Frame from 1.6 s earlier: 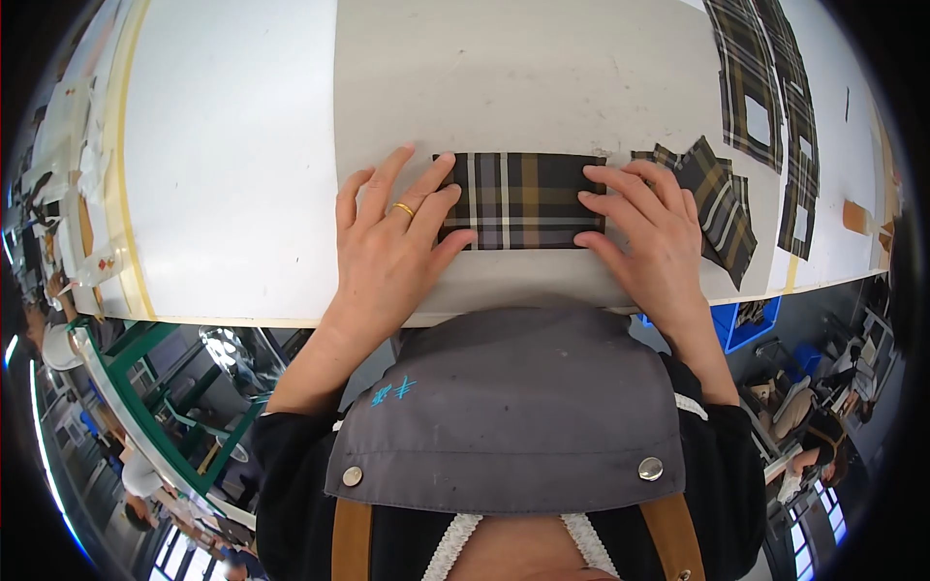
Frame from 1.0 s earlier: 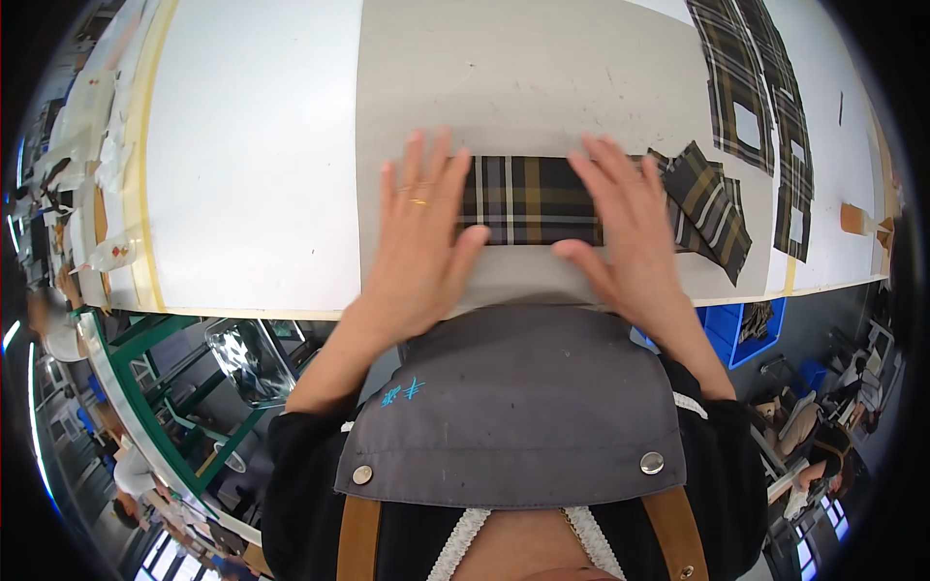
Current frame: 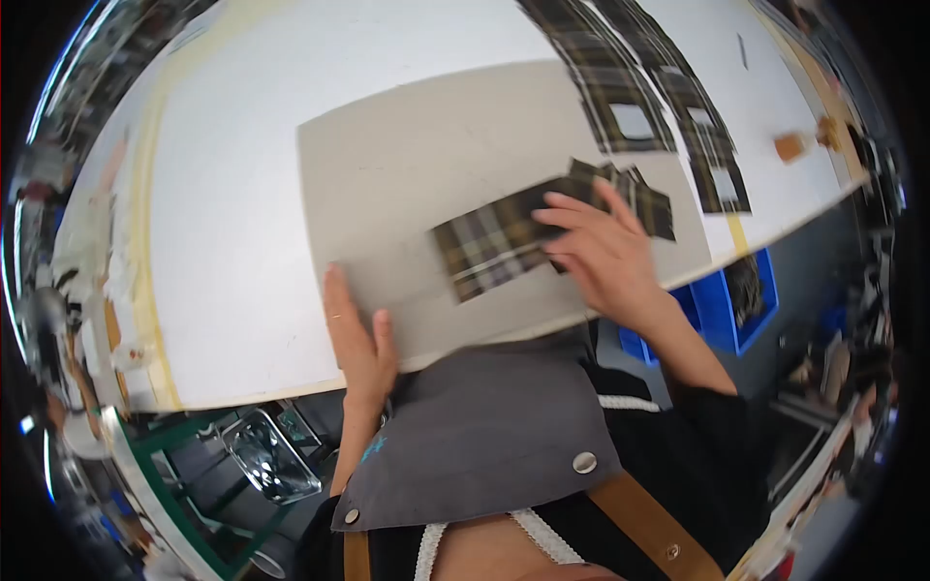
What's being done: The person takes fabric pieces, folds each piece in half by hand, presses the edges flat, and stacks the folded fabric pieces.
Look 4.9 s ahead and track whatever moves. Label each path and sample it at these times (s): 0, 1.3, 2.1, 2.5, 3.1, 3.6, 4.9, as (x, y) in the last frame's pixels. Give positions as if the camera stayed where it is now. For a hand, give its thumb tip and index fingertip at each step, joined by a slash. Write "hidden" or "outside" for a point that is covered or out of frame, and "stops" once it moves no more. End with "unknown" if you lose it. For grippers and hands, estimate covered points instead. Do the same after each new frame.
folded plaid fabric piece: (501, 240) hidden (772, 271) hidden hidden hidden hidden
small pile of folded plaid fabric: (639, 200) hidden (761, 261) (741, 286) (741, 286) (741, 286) hidden
left hand: (386, 308)/(337, 269) (414, 303)/(368, 277) (382, 301)/(344, 273) (388, 353)/(423, 269) (375, 339)/(467, 293) (377, 278)/(473, 236) (442, 194)/(467, 177)
right hand: (564, 253)/(561, 250) (769, 202)/(764, 193) (778, 277)/(782, 274) (636, 261)/(647, 246) (501, 317)/(502, 317) (500, 230)/(515, 234) (627, 157)/(629, 128)

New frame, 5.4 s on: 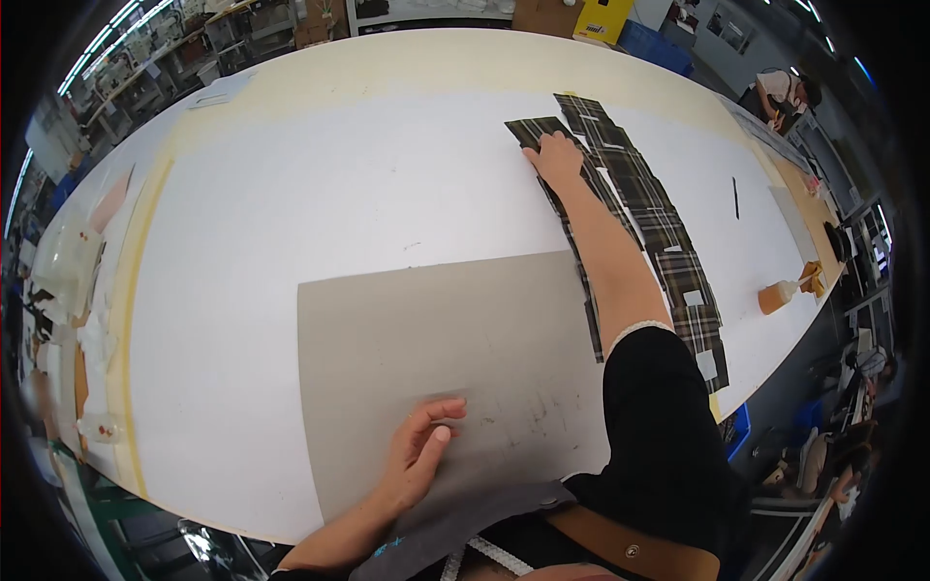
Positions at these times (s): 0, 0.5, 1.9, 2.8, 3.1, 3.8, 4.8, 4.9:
bunch of plaid fabric pieces: (543, 145) (346, 292) (377, 402) (360, 461) stops
plaid fabric piece with white patch: hidden hidden hidden hidden (378, 361) (541, 401) (524, 453) (522, 451)
plaid fabric piece with white patch: hidden hidden (575, 258) (375, 322) (380, 308) (376, 370) stops
left hand: (446, 429)/(461, 402) (481, 478)/(476, 432) (345, 396)/(327, 355) (375, 422)/(359, 397) (372, 419)/(358, 397) (374, 412)/(352, 375) (487, 495)/(494, 488) (498, 485)/(492, 476)
right hand: (526, 153)/(543, 147) (388, 334)/(380, 328) (486, 263)/(487, 254) (416, 387)/(403, 366) (405, 353)/(410, 350) (577, 453)/(577, 444) (581, 475)/(583, 471) (581, 467)/(584, 463)

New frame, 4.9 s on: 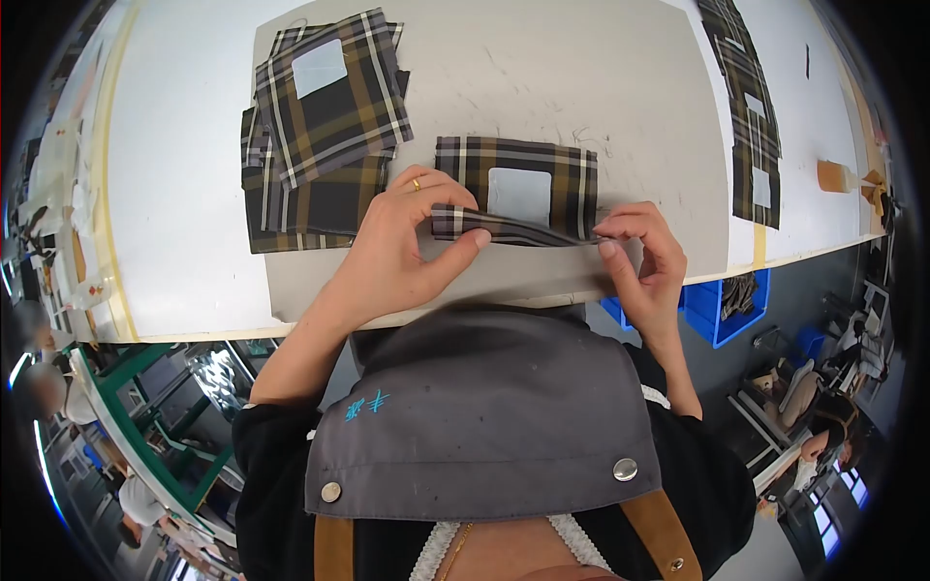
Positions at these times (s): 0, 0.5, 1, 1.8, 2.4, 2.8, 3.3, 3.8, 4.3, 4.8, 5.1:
plaid fabric piece with white patch: (516, 195) (521, 192) (520, 187) (519, 184) (515, 188) (514, 188) (515, 187) (519, 181) (518, 181) (600, 144) (601, 141)
plaid fabric piece with white patch: (334, 97) (334, 97) (334, 97) (334, 97) (334, 97) (334, 97) (334, 97) (334, 97) (334, 97) (330, 86) (372, 123)
left hand: (476, 240)/(467, 224) (461, 208)/(441, 188) (450, 197)/(457, 169) (449, 193)/(461, 159) (452, 194)/(461, 160) (452, 192)/(461, 160) (438, 217)/(459, 163) (476, 212)/(488, 139) (495, 229)/(456, 135) (349, 148)/(345, 139) (370, 191)/(367, 186)
right hand: (600, 244)/(605, 236) (597, 206)/(603, 201) (593, 197)/(590, 181) (594, 196)/(583, 176) (592, 199)/(584, 175) (592, 199)/(583, 175) (579, 234)/(578, 178) (547, 228)/(569, 134) (546, 248)/(592, 151) (626, 197)/(641, 159) (500, 196)/(488, 136)

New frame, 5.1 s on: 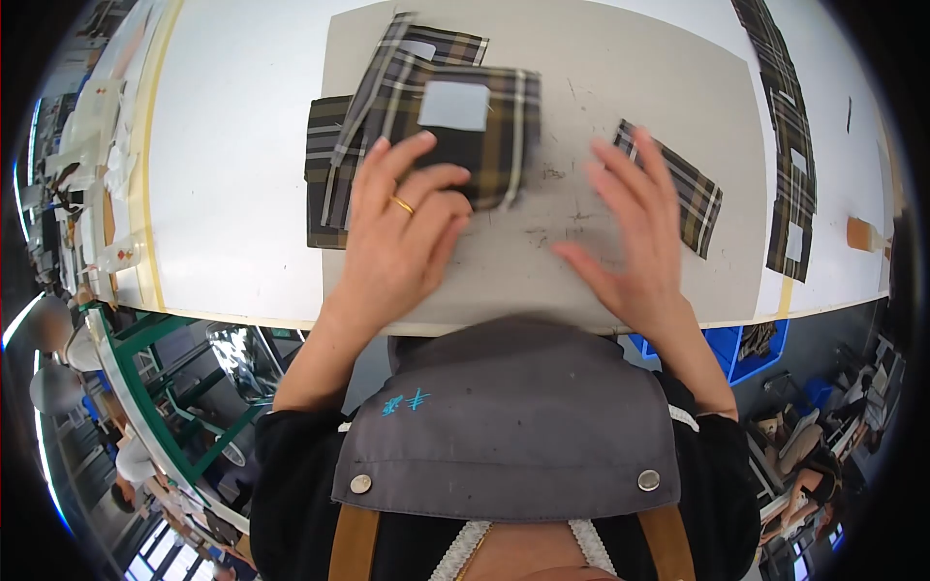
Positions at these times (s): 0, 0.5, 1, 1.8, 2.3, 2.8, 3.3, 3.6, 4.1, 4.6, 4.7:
plaid fabric piece with white patch: (453, 137) (495, 202) (527, 235) (562, 277) (560, 267) (562, 256) stops
plaid fabric piece with white patch: (352, 167) (393, 155) (402, 155) stops
left hand: (453, 208)/(452, 203) (390, 149)/(331, 89) (484, 318)/(520, 236) (487, 320)/(517, 299) (509, 301)/(519, 283) (502, 265)/(496, 242) (500, 251)/(497, 244) (499, 248)/(505, 231) (501, 245)/(507, 225) stops
right hand: (574, 231)/(578, 177) (580, 273)/(579, 268) (614, 298)/(610, 281) (625, 325)/(643, 303) (621, 306)/(632, 303) (622, 272)/(633, 263) (626, 270)/(624, 260) (624, 272)/(620, 254) stops

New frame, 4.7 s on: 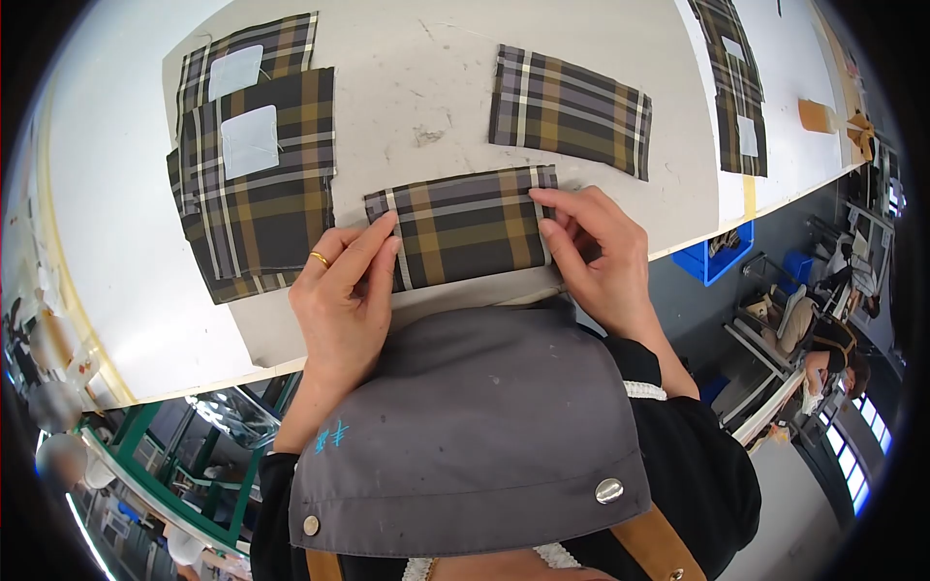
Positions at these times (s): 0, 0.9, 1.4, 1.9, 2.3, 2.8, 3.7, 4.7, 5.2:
plaid fabric piece with white patch: (465, 227) (461, 234) (470, 227) (542, 178) (563, 118) stops
plaid fabric piece with white patch: (260, 174) (260, 174) (260, 174) (261, 178) (272, 173) (286, 171) (423, 245) (442, 263) (437, 251)
left hand: (389, 240)/(392, 214) (373, 295)/(357, 214) (444, 291)/(392, 200) (302, 264)/(271, 233) (208, 211)/(187, 178) (194, 216)/(196, 178) (257, 304)/(201, 245) (407, 298)/(402, 287) (372, 284)/(356, 248)
right hand: (548, 226)/(538, 199) (574, 268)/(574, 193) (515, 304)/(546, 184) (616, 218)/(621, 224) (435, 229)/(395, 219) (376, 219)/(378, 213) (543, 263)/(540, 255) (532, 279)/(540, 273) (523, 248)/(532, 219)

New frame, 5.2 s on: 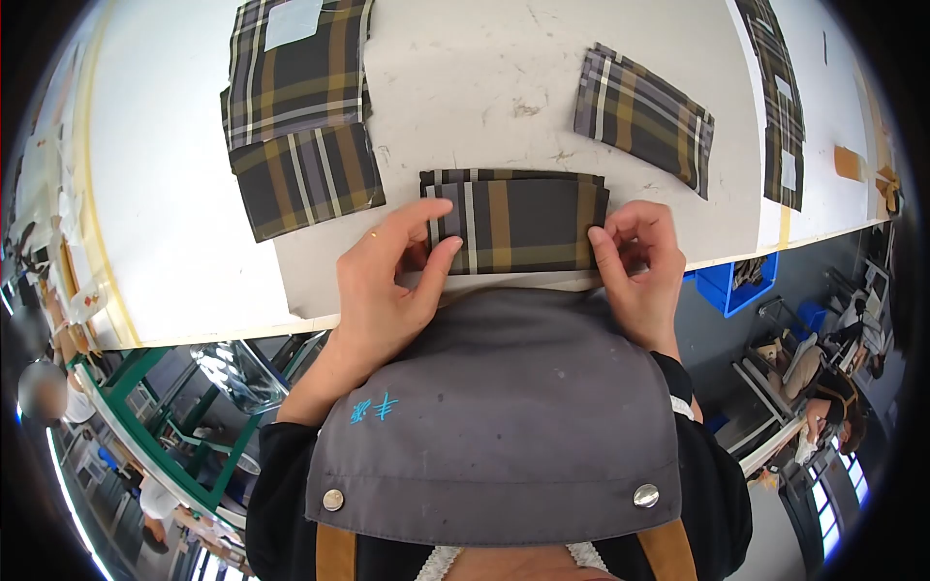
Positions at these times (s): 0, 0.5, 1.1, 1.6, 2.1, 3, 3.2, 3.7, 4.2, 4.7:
plaid fabric piece with white patch: (514, 222) (515, 219) (511, 218) (515, 218) (508, 218) (511, 219) (510, 219) (510, 220) (500, 216) (632, 116)
left hand: (447, 242)/(442, 200) (442, 235)/(451, 206) (448, 230)/(451, 206) (441, 230)/(450, 201) (440, 230)/(446, 204) (436, 236)/(444, 201) (422, 264)/(444, 206) (515, 274)/(518, 188) (433, 222)/(417, 173) (321, 188)/(301, 169)
right hand: (595, 232)/(608, 206) (592, 230)/(588, 207) (592, 231)/(585, 208) (592, 232)/(584, 210) (590, 231)/(579, 207) (582, 249)/(583, 212) (586, 272)/(586, 215) (502, 302)/(511, 193) (552, 267)/(552, 245) (629, 145)/(632, 114)

